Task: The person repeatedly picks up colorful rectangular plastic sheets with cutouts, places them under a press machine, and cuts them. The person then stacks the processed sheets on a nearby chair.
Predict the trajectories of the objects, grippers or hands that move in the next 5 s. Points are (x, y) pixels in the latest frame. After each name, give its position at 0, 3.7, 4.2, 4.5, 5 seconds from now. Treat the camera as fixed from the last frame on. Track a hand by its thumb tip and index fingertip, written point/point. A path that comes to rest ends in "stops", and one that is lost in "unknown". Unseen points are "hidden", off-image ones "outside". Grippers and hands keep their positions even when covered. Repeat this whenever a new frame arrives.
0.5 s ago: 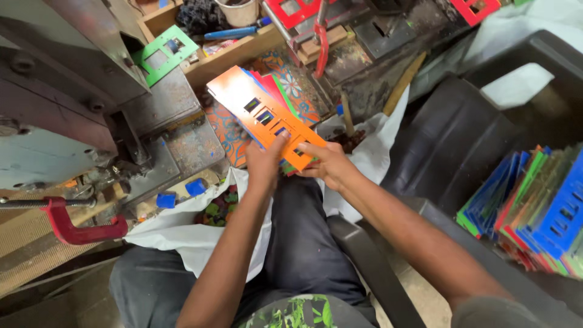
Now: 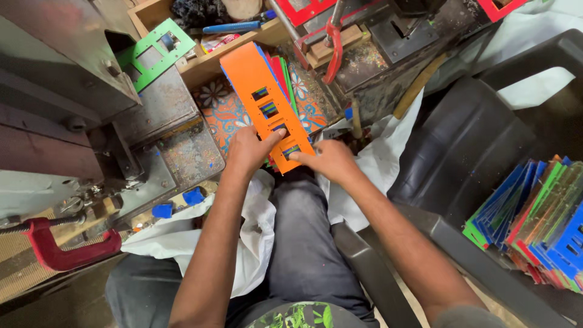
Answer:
red plastic sheet with cutouts: (499, 5) (499, 5) (499, 5) (499, 5) (479, 33)
left hand: (279, 128)/(263, 132) (349, 219)/(344, 207) (357, 214)/(351, 206) (358, 210)/(352, 202) (358, 206)/(352, 199)

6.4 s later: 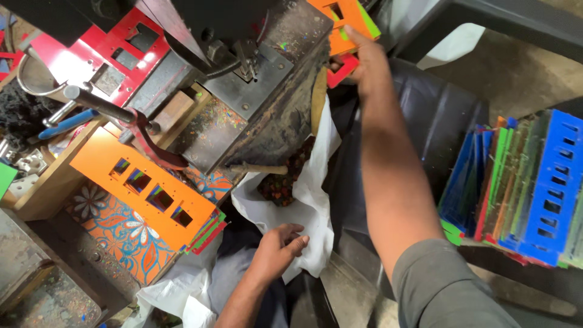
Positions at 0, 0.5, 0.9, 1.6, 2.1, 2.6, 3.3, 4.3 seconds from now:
stack of colorful plastic sheets: (148, 191) (148, 191) (148, 191) (148, 191) (148, 191) (148, 191) (148, 191) (136, 199)
bunch of orange and green plastic sheets: (346, 23) (340, 15) (370, 27) (396, 157) (208, 196) (161, 155) (165, 159) hidden
red plastic sheet with cutouts: (341, 66) (336, 70) (351, 72) (337, 286) outside outside outside (116, 215)
left hand: (306, 239)/(302, 230) (302, 233)/(297, 223) (302, 224)/(299, 217) (321, 313)/(315, 266) outside/(178, 327) outside/(184, 318) outside/(185, 314) (131, 187)/(120, 171)
right hand: (341, 15)/(334, 21) (343, 31)/(350, 29) (382, 44)/(394, 27) (430, 233)/(441, 191) (255, 226)/(260, 207) (193, 176)/(202, 171) (217, 184)/(247, 195) (174, 192)/(199, 140)

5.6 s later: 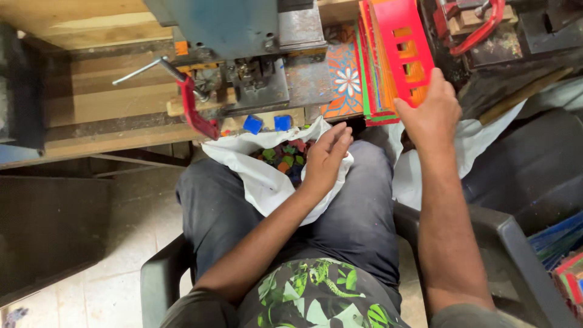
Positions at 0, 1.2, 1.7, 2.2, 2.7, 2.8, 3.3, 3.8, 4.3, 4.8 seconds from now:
red plastic sheet with cutouts: (405, 47) (343, 121) (343, 102) (348, 82) (337, 64) (332, 67) (333, 67) (303, 70) stops
left hand: (345, 139)/(346, 126) (297, 154)/(307, 154) (297, 132)/(306, 134) (299, 102)/(305, 111) (301, 119)/(289, 88) (299, 117)/(290, 86) (299, 119)/(291, 87) (280, 124)/(259, 90) stops
right hand: (397, 101)/(434, 68) (382, 136)/(400, 98) (384, 117)/(396, 93) (392, 99)/(403, 83) (381, 81)/(392, 65) (375, 84)/(385, 68) (375, 82)/(397, 59) (350, 82)/(367, 70) (347, 84)/(367, 65) (348, 85)/(369, 62)

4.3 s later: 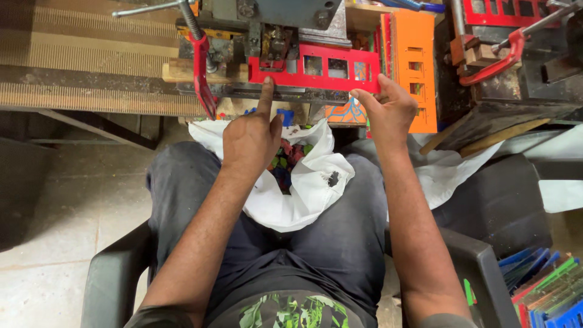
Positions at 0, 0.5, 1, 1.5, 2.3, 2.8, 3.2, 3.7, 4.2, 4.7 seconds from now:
red plastic sheet with cutouts: (315, 67) (314, 67) (313, 67) (313, 67) (313, 66) (375, 134) (403, 207) outside outside outside
orange plastic sheet with cutouts: (415, 69) (415, 69) (415, 69) (415, 69) (415, 69) (415, 69) (415, 69) (415, 69) (415, 69) (416, 81)
left hand: (279, 120)/(264, 77) (280, 121)/(265, 77) (280, 119)/(266, 77) (281, 119)/(267, 76) (281, 114)/(267, 75) (298, 124)/(298, 119) (320, 141)/(323, 141) (285, 123)/(289, 118) (298, 145)/(299, 137) (304, 157)/(307, 150)
right hand: (355, 92)/(377, 77) (356, 93)/(380, 75) (356, 92)/(373, 64) (360, 93)/(354, 74) (360, 89)/(351, 75) (407, 168)/(408, 149) (405, 224)/(411, 205) outside (572, 299)/(580, 313) (422, 123)/(440, 121)

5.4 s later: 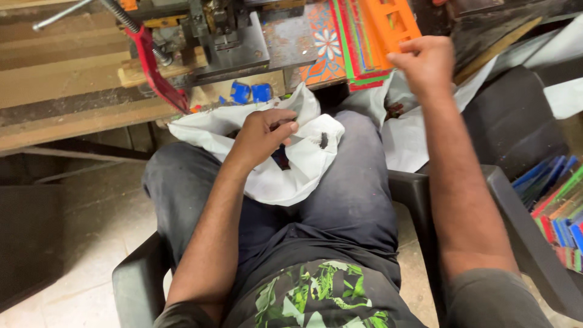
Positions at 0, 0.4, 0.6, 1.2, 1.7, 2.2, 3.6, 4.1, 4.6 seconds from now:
orange plastic sheet with cutouts: (392, 20) (329, 53) (320, 46) (315, 23) (313, 26) (312, 25) (276, 30) stops
left hand: (295, 126)/(294, 116) (287, 99)/(274, 64) (284, 91)/(267, 54) (273, 85)/(260, 48) (271, 87)/(258, 48) (270, 88)/(257, 50) (236, 93)/(215, 56) stops
right hand: (389, 55)/(398, 46) (378, 82)/(382, 64) (372, 69)/(374, 56) (371, 42)/(373, 21) (365, 45)/(374, 16) (364, 42)/(373, 15) (326, 46)/(338, 22) stops

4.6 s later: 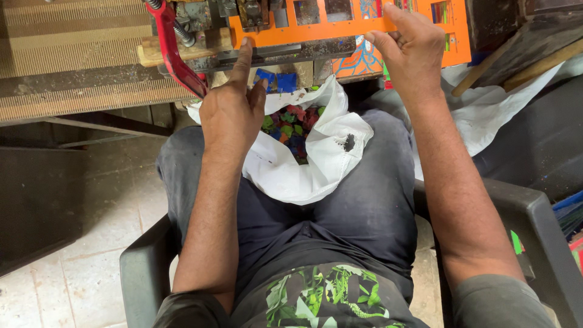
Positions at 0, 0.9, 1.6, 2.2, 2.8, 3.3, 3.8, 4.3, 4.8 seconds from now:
orange plastic sheet with cutouts: (310, 15) (304, 17) (306, 18) (398, 115) outside outside outside stops
orange plastic sheet with cutouts: (443, 16) (443, 16) (443, 16) (443, 16) (443, 16) (443, 16) (443, 16) (438, 3) (423, 4)
left hand: (262, 85)/(242, 41) (260, 83)/(241, 39) (258, 75)/(246, 49) (309, 101)/(314, 93) outside unknown
right hand: (370, 39)/(383, 12) (370, 37)/(369, 19) (375, 27)/(371, 20) (433, 140)/(443, 123) outside outside (564, 143)/(581, 142) (412, 47)/(434, 51) (436, 74)/(448, 69)

